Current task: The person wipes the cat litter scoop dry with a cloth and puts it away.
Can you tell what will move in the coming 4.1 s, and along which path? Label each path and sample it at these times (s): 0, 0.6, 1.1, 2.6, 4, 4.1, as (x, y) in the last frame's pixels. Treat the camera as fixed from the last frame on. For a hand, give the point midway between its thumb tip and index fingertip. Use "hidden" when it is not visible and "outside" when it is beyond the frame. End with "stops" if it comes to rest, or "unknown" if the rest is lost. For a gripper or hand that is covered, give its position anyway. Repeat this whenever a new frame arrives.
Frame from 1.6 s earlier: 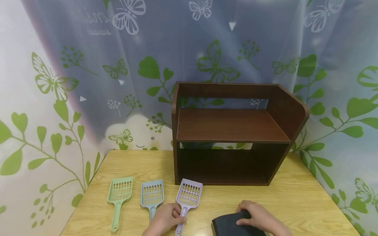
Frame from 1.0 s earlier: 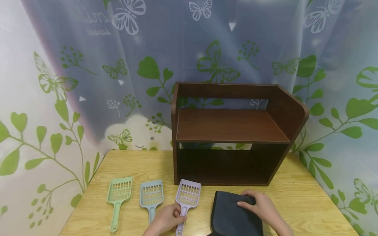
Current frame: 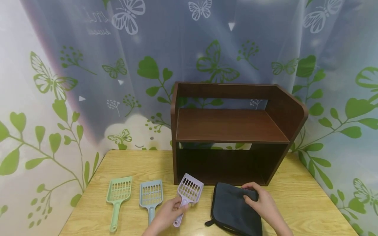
lavender litter scoop: (188, 194) (195, 188) (197, 187) (203, 191) (205, 190) (206, 188)
dark gray cloth: (236, 209) (240, 194) (243, 176) (229, 179) (233, 179) (235, 177)
left hand: (188, 201) (187, 193) (190, 192) (197, 195) (199, 193) (199, 192)
right hand: (240, 188) (245, 174) (245, 158) (204, 183) (205, 180) (208, 177)

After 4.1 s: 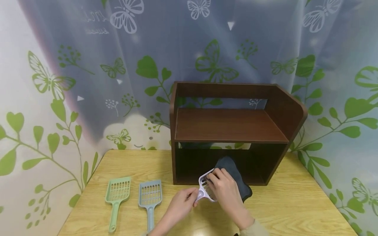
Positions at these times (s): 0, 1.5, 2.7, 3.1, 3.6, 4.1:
lavender litter scoop: (206, 188) (201, 187) (202, 184) (201, 180) (207, 186) (207, 185)
dark gray cloth: (234, 176) (231, 175) (230, 187) (229, 198) (222, 202) (222, 203)
left hand: (199, 192) (200, 188) (192, 186) (192, 184) (197, 187) (196, 186)
right hand: (207, 177) (202, 177) (221, 171) (225, 168) (222, 166) (222, 168)

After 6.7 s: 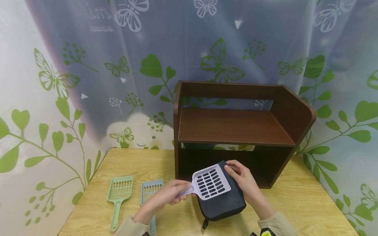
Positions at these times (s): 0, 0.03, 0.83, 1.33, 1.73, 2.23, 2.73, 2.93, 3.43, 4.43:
lavender litter scoop: (205, 185) (205, 184) (204, 171) (206, 171) (206, 172) (202, 176) (204, 181) (205, 183) (205, 184) (206, 131)
dark gray cloth: (223, 200) (223, 199) (211, 196) (204, 204) (210, 200) (223, 194) (221, 199) (220, 200) (231, 192) (235, 190)
left hand: (193, 184) (193, 183) (195, 175) (198, 176) (198, 176) (194, 179) (194, 183) (194, 185) (193, 185) (195, 136)
right hand: (222, 164) (222, 164) (223, 170) (216, 178) (222, 173) (228, 166) (223, 166) (222, 164) (226, 162) (234, 165)

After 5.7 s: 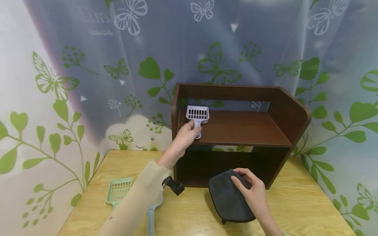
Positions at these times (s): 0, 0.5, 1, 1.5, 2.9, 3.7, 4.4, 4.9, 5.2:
light blue litter scoop: (157, 201) (157, 201) (157, 201) (157, 201) (151, 199) (158, 200) (182, 194) (199, 190) (206, 188)
dark gray cloth: (230, 196) (228, 197) (227, 198) (228, 197) (226, 198) (228, 197) (233, 194) (237, 181) (232, 186)
left hand: (196, 122) (202, 126) (178, 143) (155, 165) (151, 205) (153, 203) (176, 195) (192, 189) (199, 187)
right hand: (230, 170) (228, 172) (226, 173) (227, 172) (226, 173) (228, 171) (233, 168) (235, 159) (219, 163)

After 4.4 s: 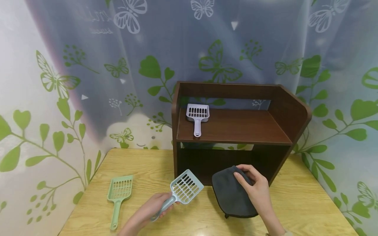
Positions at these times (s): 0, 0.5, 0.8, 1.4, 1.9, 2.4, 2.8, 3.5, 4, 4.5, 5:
light blue litter scoop: (181, 192) (198, 189) (205, 186) (203, 183) (203, 183) (208, 185) (205, 183) (200, 181) (199, 183) (206, 187) (199, 179)
dark gray cloth: (233, 192) (237, 180) (232, 184) (225, 169) (228, 170) (247, 178) (231, 167) (220, 166) (229, 187) (230, 192) (230, 191)
left hand: (176, 193) (192, 187) (199, 186) (202, 184) (204, 185) (203, 185) (204, 183) (197, 182) (194, 184) (200, 187) (194, 180)
right hand: (233, 167) (235, 158) (219, 162) (207, 177) (203, 177) (216, 167) (206, 173) (208, 186) (218, 174) (217, 169) (228, 166)

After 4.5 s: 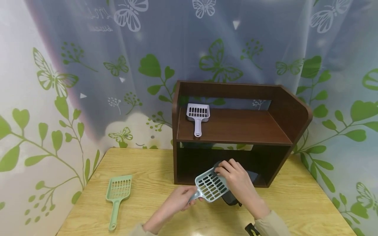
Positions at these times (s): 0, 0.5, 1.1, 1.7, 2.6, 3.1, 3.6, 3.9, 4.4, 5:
light blue litter scoop: (207, 188) (201, 180) (210, 181) (206, 191) (212, 203) (205, 195) (206, 188) (205, 181) (202, 175) (203, 168)
dark gray cloth: (230, 193) (231, 191) (223, 199) (234, 191) (225, 184) (236, 196) (226, 201) (221, 198) (219, 192) (211, 203)
left hand: (200, 188) (194, 180) (202, 181) (196, 189) (199, 196) (195, 191) (196, 187) (195, 180) (194, 174) (196, 171)
right hand: (217, 169) (229, 167) (227, 166) (222, 164) (207, 175) (220, 170) (223, 166) (223, 167) (226, 166) (215, 175)

